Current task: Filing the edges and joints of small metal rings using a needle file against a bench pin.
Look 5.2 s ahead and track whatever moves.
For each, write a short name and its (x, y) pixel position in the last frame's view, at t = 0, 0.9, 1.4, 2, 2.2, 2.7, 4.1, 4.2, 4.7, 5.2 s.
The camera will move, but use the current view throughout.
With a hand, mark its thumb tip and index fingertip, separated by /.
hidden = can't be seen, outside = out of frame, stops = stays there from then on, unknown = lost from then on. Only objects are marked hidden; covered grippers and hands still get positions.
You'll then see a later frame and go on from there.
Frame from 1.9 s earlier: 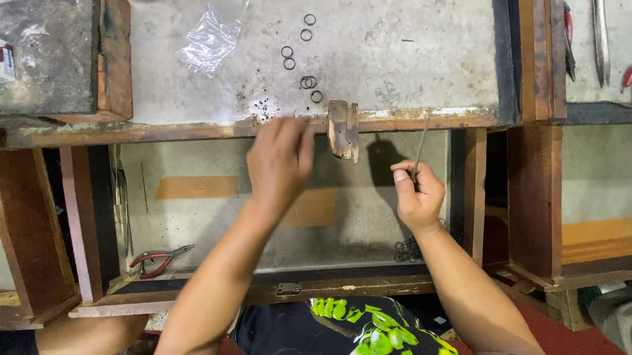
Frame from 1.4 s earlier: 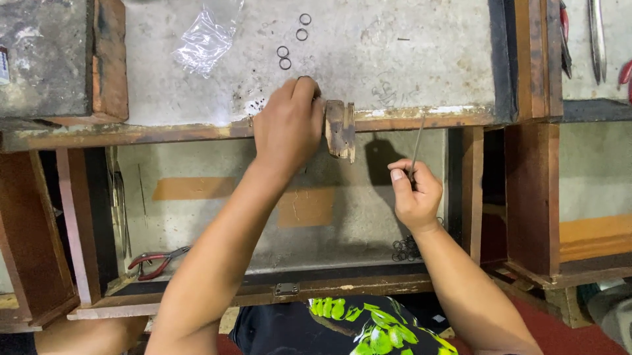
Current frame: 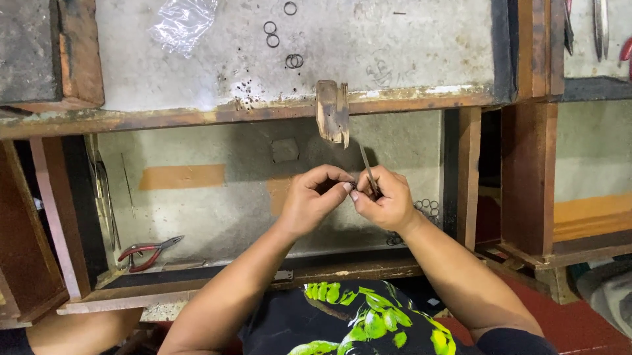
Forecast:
metal needle file: (368, 170) (357, 181) (369, 168) (370, 162) (367, 159) (370, 136) (343, 139) stops
small dark metal ring: (353, 186) (351, 190) (350, 180) (352, 172) (350, 170) (344, 152) stops
left hand: (349, 183)/(350, 178) (348, 188)/(349, 183) (346, 179)/(348, 173) (346, 172)/(349, 167) (348, 173)/(354, 171) (344, 153)/(351, 157) (340, 152)/(342, 159) (339, 151)/(342, 158) (336, 156)/(340, 159) (345, 155)/(344, 160)
right hand: (350, 190)/(358, 188) (352, 191)/(357, 194) (356, 179)/(359, 178) (358, 175)/(359, 171) (354, 171)/(354, 168) (380, 159)/(371, 142) (362, 168)/(355, 148) stops

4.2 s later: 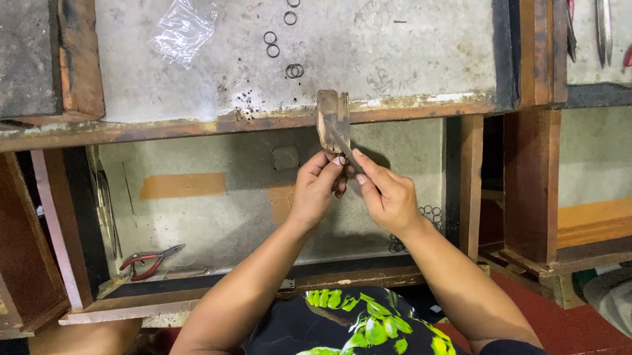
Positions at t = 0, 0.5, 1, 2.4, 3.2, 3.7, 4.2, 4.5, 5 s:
metal needle file: (343, 148) (343, 145) (342, 146) (345, 148) (349, 150) (345, 150) (349, 149) (347, 148) (357, 156)
right hand: (364, 177)/(356, 156) (365, 177)/(357, 156) (363, 177)/(356, 157) (368, 175)/(356, 155) (370, 179)/(360, 160) (367, 178)/(357, 159) (369, 177)/(358, 156) (370, 178)/(359, 159) (380, 187)/(369, 168)

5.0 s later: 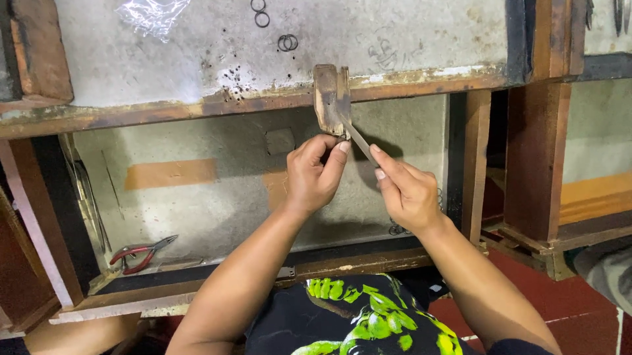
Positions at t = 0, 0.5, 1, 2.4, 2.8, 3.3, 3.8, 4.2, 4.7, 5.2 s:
metal needle file: (357, 138) (354, 142) (357, 148) (356, 137) (355, 140) (358, 143) (343, 125) (353, 138) stops
right hand: (382, 171)/(371, 151) (379, 174)/(368, 155) (383, 179)/(372, 162) (383, 177)/(374, 158) (380, 178)/(371, 159) (380, 173)/(371, 169) (365, 157)/(358, 153) (376, 170)/(368, 167) stops

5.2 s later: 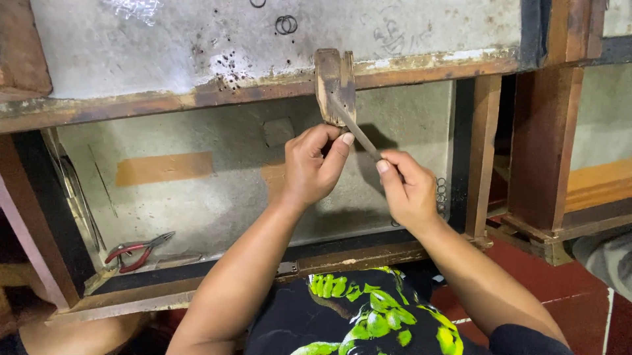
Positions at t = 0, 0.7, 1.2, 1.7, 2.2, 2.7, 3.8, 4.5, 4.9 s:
metal needle file: (354, 126) (343, 117) (340, 118) (338, 115) (333, 111) (338, 112) (350, 113) (346, 122) (371, 115)
left hand: (347, 136)/(345, 145) (349, 137)/(347, 144) (348, 136)/(343, 146) (350, 137)/(344, 149) (350, 137)/(343, 148) (349, 138)/(344, 148) (348, 137)/(343, 150) (350, 137)/(344, 151) (346, 140)/(345, 158)
right hand: (382, 163)/(375, 161) (368, 146)/(363, 141) (371, 146)/(365, 142) (370, 145)/(363, 141) (365, 141)/(359, 138) (367, 141)/(359, 140) (377, 147)/(370, 145) (377, 151)/(370, 150) (390, 151)/(382, 144)

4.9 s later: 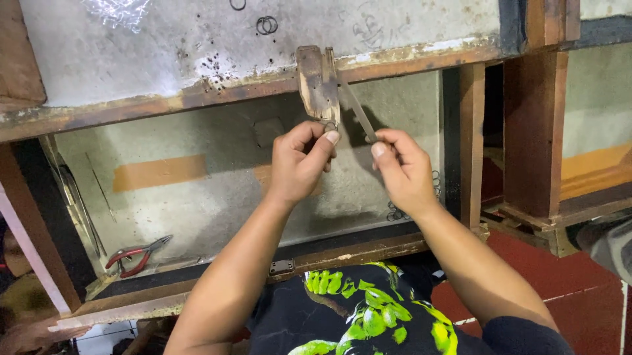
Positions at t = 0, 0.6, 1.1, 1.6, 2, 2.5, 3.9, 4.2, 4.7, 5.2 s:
metal needle file: (357, 109) (355, 104) (369, 102) (353, 91) (346, 86) (343, 122) (349, 136) (350, 138) (349, 140) (345, 129)
small dark metal ring: (330, 127) (343, 143) (353, 152) (347, 148) (337, 135) (331, 128) stops
left hand: (333, 134)/(333, 151) (344, 148)/(348, 156) (353, 156)/(354, 162) (344, 153)/(345, 153) (335, 144)/(337, 146) (336, 133)/(336, 139) (331, 132)/(333, 135) (332, 132)/(335, 135) (331, 131)/(333, 138) (331, 129)/(332, 139)
right hand: (378, 144)/(370, 137) (362, 154)/(358, 141) (361, 156)/(360, 147) (355, 150)/(351, 141) (350, 141)/(344, 135) (365, 163)/(359, 134) (373, 178)/(366, 151) (372, 181)/(365, 154) (370, 184)/(364, 157) (366, 176)/(359, 147)

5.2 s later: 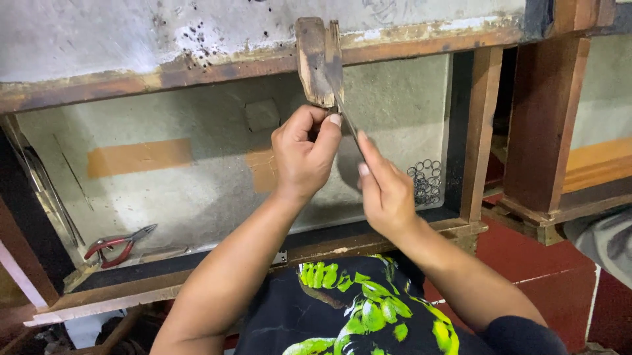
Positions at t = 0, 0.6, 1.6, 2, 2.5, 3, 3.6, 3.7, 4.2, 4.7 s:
metal needle file: (347, 116) (341, 105) (332, 87) (332, 89) (344, 108) (349, 123) (385, 92) (388, 96) (391, 111) (382, 82)
small dark metal ring: (335, 110) (334, 110) (333, 111) (333, 110) (334, 109) (335, 108) (363, 158) (366, 161) (367, 163) (359, 136)
left hand: (332, 116)/(332, 128) (332, 116)/(332, 128) (330, 116)/(330, 126) (331, 117)/(329, 128) (332, 117)/(330, 127) (334, 116)/(332, 126) (359, 159)/(356, 169) (362, 165)/(357, 174) (359, 166)/(365, 161) (348, 139)/(355, 136)
right hand: (368, 168)/(362, 137) (361, 160)/(356, 133) (357, 146)/(350, 116) (360, 146)/(353, 115) (367, 162)/(359, 134) (369, 176)/(364, 147) (377, 150)/(364, 129) (376, 158)/(362, 138) (378, 158)/(371, 152) (395, 134)/(370, 131)

